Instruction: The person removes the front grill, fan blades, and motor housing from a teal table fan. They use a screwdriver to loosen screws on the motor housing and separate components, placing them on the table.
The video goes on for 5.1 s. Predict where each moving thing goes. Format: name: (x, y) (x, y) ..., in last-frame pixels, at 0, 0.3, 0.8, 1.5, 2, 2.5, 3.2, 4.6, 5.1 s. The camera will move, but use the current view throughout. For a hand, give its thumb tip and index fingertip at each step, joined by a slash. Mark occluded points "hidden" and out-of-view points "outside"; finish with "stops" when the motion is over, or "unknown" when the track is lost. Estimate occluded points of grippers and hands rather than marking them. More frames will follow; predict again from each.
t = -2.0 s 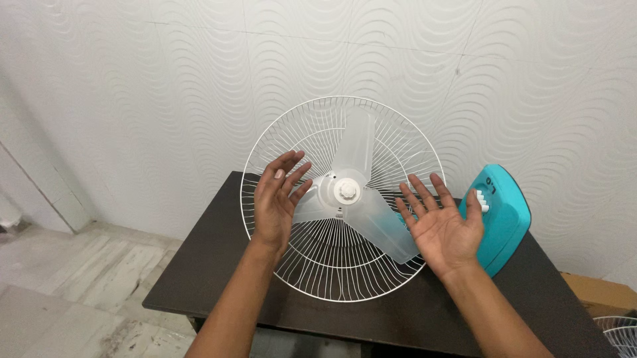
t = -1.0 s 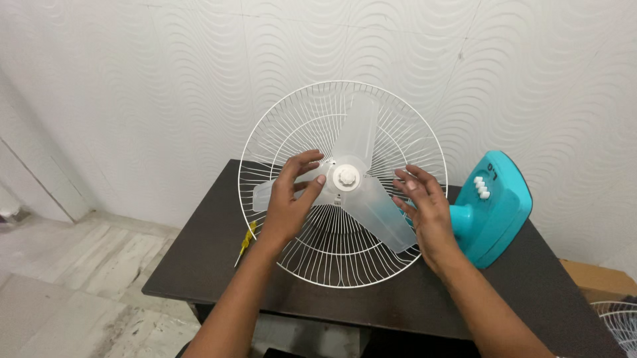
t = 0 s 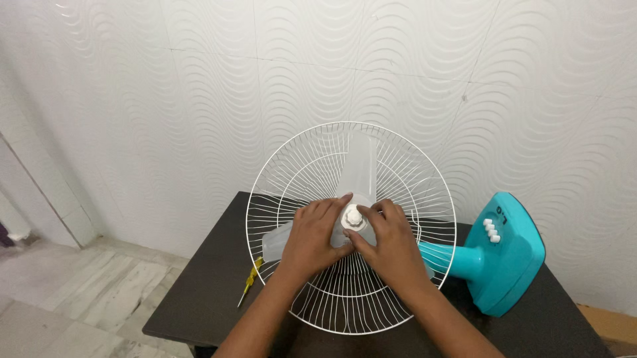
left hand: (356, 249)/(349, 194) (357, 251)/(351, 195) (356, 247)/(351, 204) (356, 254)/(352, 209) (355, 255)/(342, 205) (355, 253)/(338, 207) (349, 243)/(337, 210) (350, 245)/(341, 195) (353, 242)/(339, 206)
right hand: (350, 233)/(360, 209) (351, 228)/(355, 209) (351, 229)/(370, 201) (356, 232)/(375, 213) (351, 235)/(362, 208) (353, 230)/(354, 213) (343, 236)/(355, 211) (346, 236)/(366, 217) (345, 236)/(359, 207)

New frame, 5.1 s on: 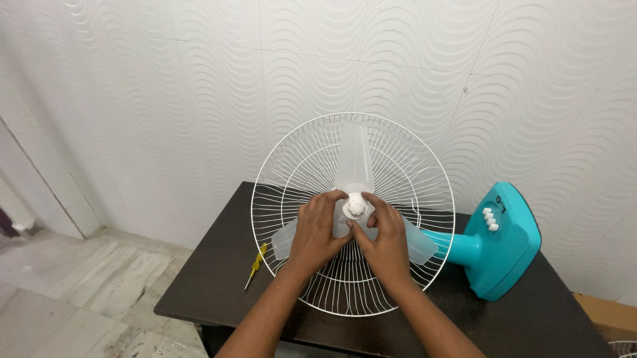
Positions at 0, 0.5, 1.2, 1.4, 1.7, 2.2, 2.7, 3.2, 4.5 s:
translucent three-blade fan propeller: (354, 209) (352, 208) (353, 202) (357, 202) (357, 204) (357, 202) (359, 203) (376, 198) (572, 253)
white blade cap nut: (355, 205) (369, 206) (373, 278) (373, 277) (381, 256) (381, 253) (386, 254) (393, 252) hidden
yellow screwdriver: (256, 266) (256, 266) (256, 266) (256, 266) (256, 266) (256, 266) (256, 266) (256, 266) (248, 246)
left hand: (356, 230)/(343, 195) (362, 238)/(342, 190) (359, 201)/(350, 198) (359, 200)/(354, 198) (359, 204)/(354, 201) (361, 198)/(356, 196) (355, 199)/(352, 195) (367, 194)/(375, 199) (246, 246)/(239, 245)
right hand: (349, 224)/(363, 196) (364, 214)/(380, 204) (367, 282)/(370, 267) (368, 281)/(370, 268) (373, 255)/(374, 249) (375, 252)/(375, 250) (372, 249)/(375, 251) (381, 244)/(375, 239) (590, 247)/(573, 237)

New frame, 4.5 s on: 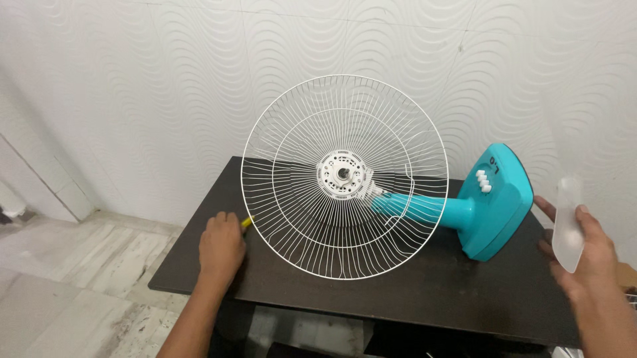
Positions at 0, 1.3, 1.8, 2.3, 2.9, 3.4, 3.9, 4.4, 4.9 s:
translucent three-blade fan propeller: (568, 217) (530, 241) (534, 246) (542, 252) stops
yellow screwdriver: (243, 226) (182, 212) (376, 239) (431, 253) (425, 257) (425, 262) stops
left hand: (242, 227)/(234, 226) (214, 218)/(189, 201) (376, 246)/(381, 233) (428, 262)/(432, 246) (426, 266)/(425, 246) stops
right hand: (586, 210)/(569, 201) (539, 249)/(547, 264) (553, 260)/(580, 279) (478, 264)/(484, 250) (470, 267)/(484, 249) (474, 261)/(490, 248) (490, 256)/(494, 252) (487, 265)/(493, 258) (490, 262)/(496, 258)

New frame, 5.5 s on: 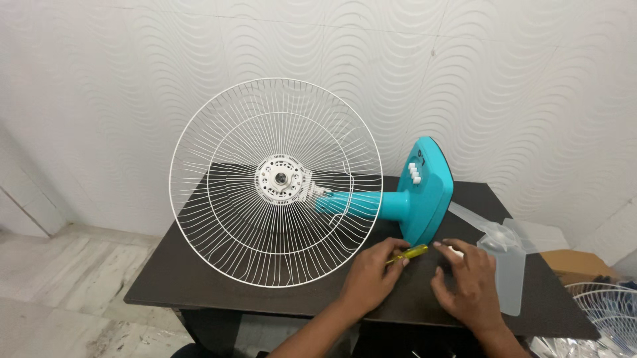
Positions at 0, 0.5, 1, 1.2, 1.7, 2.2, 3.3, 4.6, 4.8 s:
yellow screwdriver: (406, 255) (355, 208) (316, 195) (313, 205) (313, 207) (315, 210) (320, 201) (458, 222) (459, 221)
left hand: (407, 263)/(407, 246) (308, 208)/(307, 199) (294, 200)/(283, 173) (294, 197)/(278, 171) (297, 197)/(277, 192) (294, 198)/(282, 172) (295, 203)/(277, 178) stops
right hand: (438, 272)/(443, 246) (354, 222)/(352, 201) (307, 205)/(309, 180) (304, 210)/(307, 180) (305, 211)/(308, 182) (305, 212)/(309, 185) (313, 201)/(317, 191) (421, 209)/(437, 210) (420, 210)/(438, 210)

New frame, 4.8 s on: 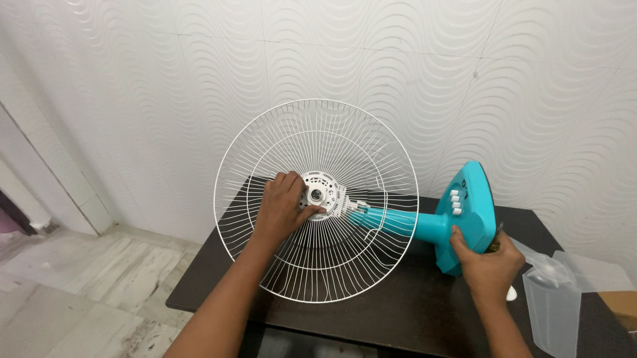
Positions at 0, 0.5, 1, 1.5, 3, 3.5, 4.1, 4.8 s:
left hand: (325, 215)/(304, 191) (332, 209)/(304, 189) (326, 209)/(317, 182) (317, 210)/(323, 184) (329, 202)/(312, 183) (302, 209)/(311, 182) (310, 217)/(303, 190) (319, 211)/(321, 189)

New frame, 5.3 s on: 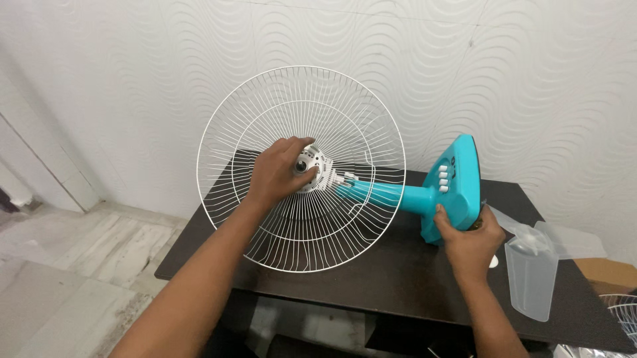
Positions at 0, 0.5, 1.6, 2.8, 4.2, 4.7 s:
left hand: (316, 170)/(312, 143) (311, 177)/(306, 156) (293, 186)/(290, 180) (316, 176)/(297, 161) (304, 188)/(311, 164) (313, 178)/(306, 147)

